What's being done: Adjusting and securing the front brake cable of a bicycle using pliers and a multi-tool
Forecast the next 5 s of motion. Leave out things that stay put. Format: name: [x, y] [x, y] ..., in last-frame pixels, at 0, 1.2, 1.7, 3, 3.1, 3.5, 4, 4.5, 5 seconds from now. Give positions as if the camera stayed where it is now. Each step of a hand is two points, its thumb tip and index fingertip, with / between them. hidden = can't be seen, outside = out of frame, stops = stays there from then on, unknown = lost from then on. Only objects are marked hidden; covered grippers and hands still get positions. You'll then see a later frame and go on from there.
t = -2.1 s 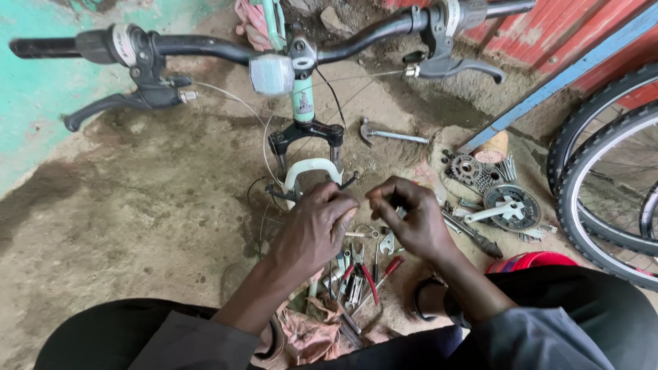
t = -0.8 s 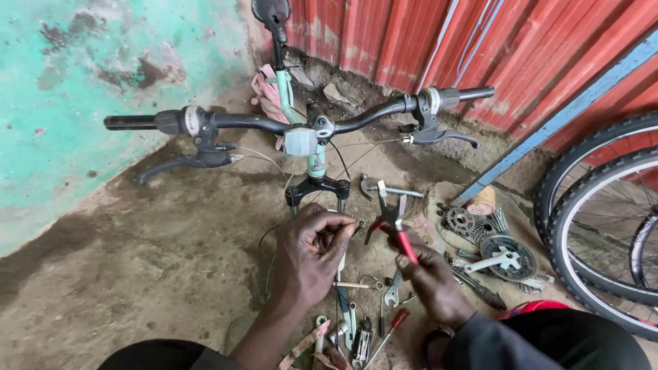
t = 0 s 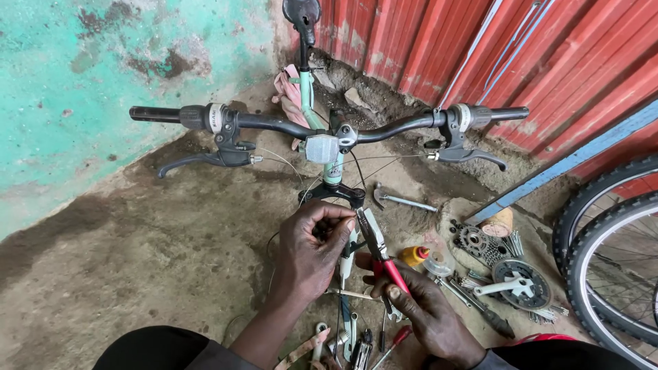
red-handled pliers: [377, 250] [368, 251] [367, 248] [411, 247] [410, 246] [396, 255] [389, 312] [392, 309] [393, 315]
left hand: [353, 227]/[352, 221] [349, 231]/[348, 228] [347, 232]/[347, 228] [338, 219]/[346, 211] [336, 219]/[344, 211] [347, 226]/[347, 224] [374, 254]/[356, 248] [368, 262]/[345, 260] [347, 265]/[334, 277]
right hand: [387, 287]/[365, 264] [377, 283]/[379, 271] [377, 280]/[386, 265] [409, 273]/[392, 261] [407, 273]/[393, 261] [397, 273]/[386, 280] [383, 332]/[398, 334] [341, 320]/[347, 317] [383, 311]/[370, 327]

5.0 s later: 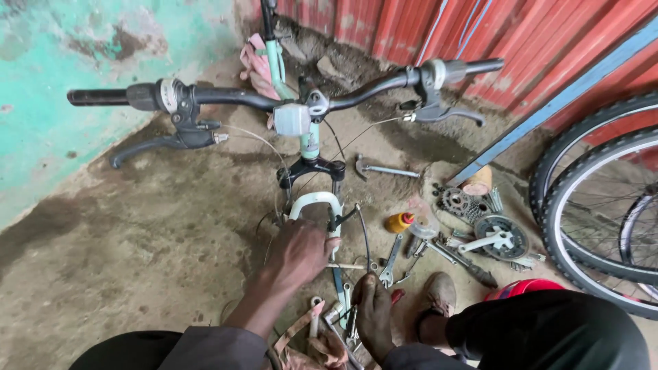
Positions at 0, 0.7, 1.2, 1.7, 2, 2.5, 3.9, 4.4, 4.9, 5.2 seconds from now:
red-handled pliers: [378, 281] [381, 285] [389, 271] [400, 248] [450, 155] [476, 102] [456, 102] [461, 107] [458, 109] [445, 116]
black brake cable housing: [366, 238] [335, 214] [325, 208] [339, 169] [360, 175] [357, 151] [296, 174] [288, 173] [303, 189] [366, 127]
steel inner brake cable: [355, 139] [355, 139] [355, 139] [355, 139] [355, 139] [378, 130] [344, 139] [348, 138] [357, 129] [354, 112]
left hand: [327, 238]/[315, 251] [338, 195]/[343, 217] [329, 201]/[337, 217] [336, 172]/[354, 194] [355, 188]/[365, 179] [372, 159]/[372, 144] [374, 136]/[372, 129] [386, 130]/[381, 126] [384, 132]/[386, 126] [386, 132]/[389, 124]
right hand: [366, 277]/[356, 294] [363, 291]/[393, 300] unknown

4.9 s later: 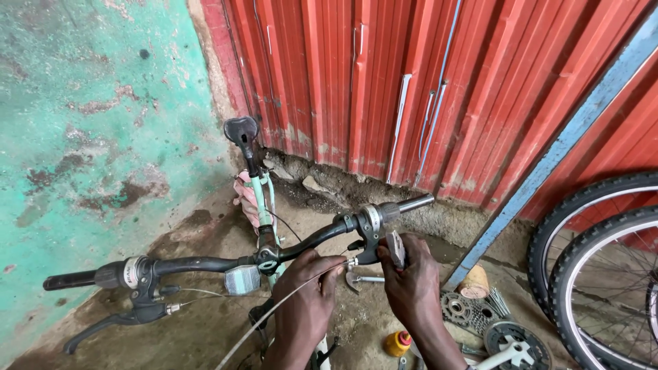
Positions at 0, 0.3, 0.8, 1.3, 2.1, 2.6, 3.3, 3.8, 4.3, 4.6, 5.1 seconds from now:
red-handled pliers: [396, 251] [383, 260] [362, 262] stops
black brake cable housing: [257, 344] [319, 269] [321, 280] [300, 305] [293, 299] [298, 311] [290, 310] stops
steel inner brake cable: [288, 296] [276, 288] [261, 310] [252, 326] stops
left hand: [338, 271]/[339, 264] [339, 272]/[340, 264] [337, 286]/[335, 274] [291, 356]/[288, 362] [289, 343]/[300, 347] [289, 361]/outside [280, 357]/[254, 351] [293, 353]/[273, 345] [289, 355]/[266, 351] [282, 357]/[266, 359] [288, 359]/[287, 362]
right hand: [380, 250]/[384, 250] [365, 258]/[362, 251] [351, 266]/[359, 244] [344, 263]/[359, 249] [343, 266]/[362, 251] [344, 264]/[360, 247] [345, 263]/[360, 247] stops

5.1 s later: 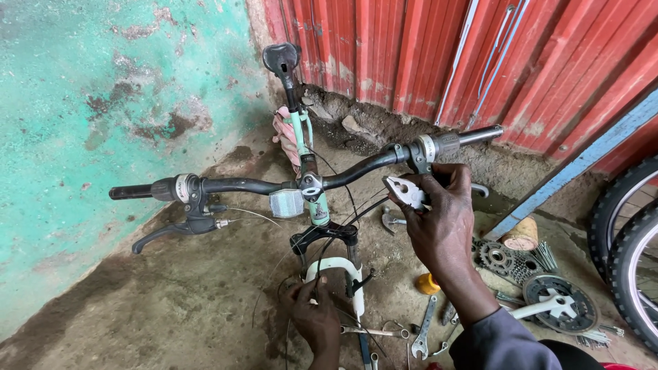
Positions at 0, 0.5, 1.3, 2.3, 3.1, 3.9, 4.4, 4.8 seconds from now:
red-handled pliers: [407, 194] [407, 196] [406, 197] [406, 198] [410, 202] [425, 198] stops
black brake cable housing: [331, 241] [331, 243] [329, 239] [329, 237] [335, 224] [337, 222] stops
left hand: [325, 284]/[324, 287] [322, 284]/[323, 296] [318, 274]/[324, 275] [321, 268]/[335, 277] [325, 270]/[333, 267] [327, 270]/[330, 267] [319, 271]/[318, 268] [326, 269]/[333, 273]

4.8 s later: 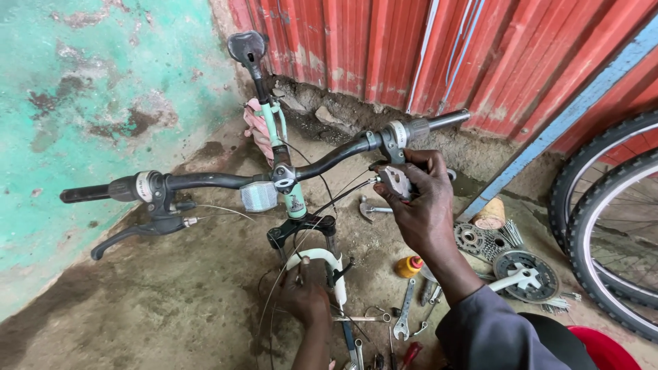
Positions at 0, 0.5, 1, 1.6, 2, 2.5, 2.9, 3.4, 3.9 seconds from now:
red-handled pliers: [397, 183] [393, 185] [399, 181] [409, 188] [413, 203] [419, 221] [410, 259] outside outside
black brake cable housing: [317, 212] [313, 217] [281, 204] [251, 254] [221, 303] [173, 358] [329, 341] [349, 322] [331, 311]
steel inner brake cable: [300, 244] [300, 244] [300, 244] [250, 264] [231, 257] [180, 263] [324, 206] stops
left hand: [304, 260]/[311, 264] [290, 269]/[268, 272] [242, 271]/[239, 271] [225, 299]/[226, 306] [181, 279]/[191, 298] [52, 326]/[83, 323] [318, 331]/[312, 347] [317, 302]/[331, 287] [316, 281]/[320, 286]
right hand: [375, 187]/[383, 168] [376, 189]/[383, 171] [383, 186]/[392, 170] [386, 186]/[383, 180] [392, 191]/[383, 190] [394, 205]/[389, 209] [391, 258]/[382, 256] [390, 359]/[392, 358] [386, 369]/[384, 353]

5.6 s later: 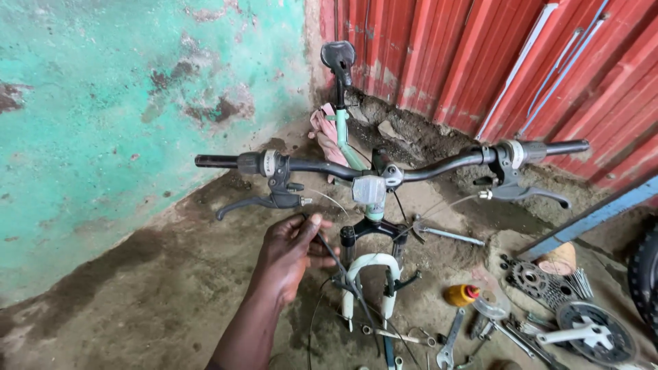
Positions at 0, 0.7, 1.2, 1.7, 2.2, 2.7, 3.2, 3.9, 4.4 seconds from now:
black brake cable housing: [347, 275] [371, 247] [381, 242] [388, 232] [382, 227] [368, 257] [403, 363] [407, 324] hidden
left hand: [316, 220]/[326, 225] [325, 214]/[334, 218] [325, 213]/[338, 213] [332, 211]/[343, 208] [324, 207]/[333, 204] [346, 222]/[361, 213] [406, 277]/[422, 276] [407, 278]/[413, 289] [415, 260]/[420, 271]

